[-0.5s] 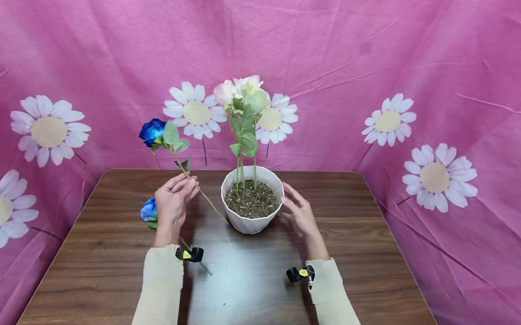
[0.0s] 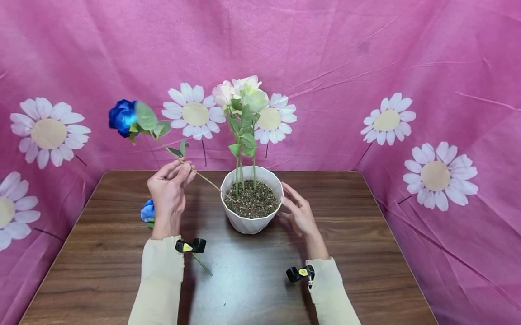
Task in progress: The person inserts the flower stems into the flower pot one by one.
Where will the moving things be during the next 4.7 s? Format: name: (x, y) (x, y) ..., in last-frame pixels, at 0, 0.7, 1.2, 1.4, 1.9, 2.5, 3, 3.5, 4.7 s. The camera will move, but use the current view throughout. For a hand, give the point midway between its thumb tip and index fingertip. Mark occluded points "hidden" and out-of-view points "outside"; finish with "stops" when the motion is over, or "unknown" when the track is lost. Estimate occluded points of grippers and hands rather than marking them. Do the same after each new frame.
dark blue rose: (156, 142) (191, 133) (211, 138) (213, 142) (215, 143) (215, 146) (215, 146) (215, 148) (214, 142)
left hand: (189, 160) (212, 161) (222, 166) (224, 169) (226, 171) (226, 173) (227, 173) (227, 173) (182, 189)

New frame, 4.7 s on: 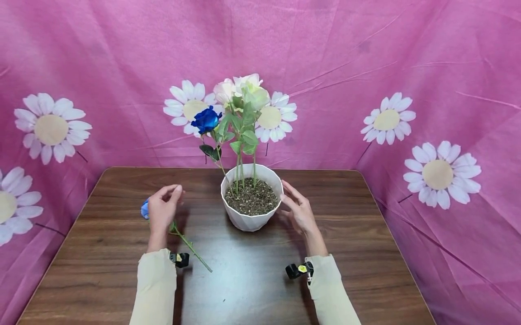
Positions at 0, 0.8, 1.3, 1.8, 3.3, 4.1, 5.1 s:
lighter blue rose: (173, 228) (172, 225) (173, 217) (180, 210) (200, 141) (219, 138) (252, 144)
left hand: (182, 186) (184, 233) (183, 229) (185, 218) (216, 156) (234, 159) (258, 166)

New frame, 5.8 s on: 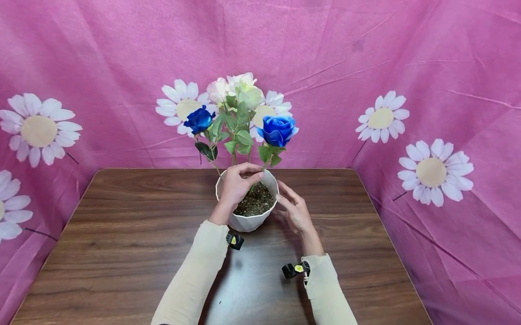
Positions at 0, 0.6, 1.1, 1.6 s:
lighter blue rose: (269, 157) (274, 161) (275, 162) (278, 164)

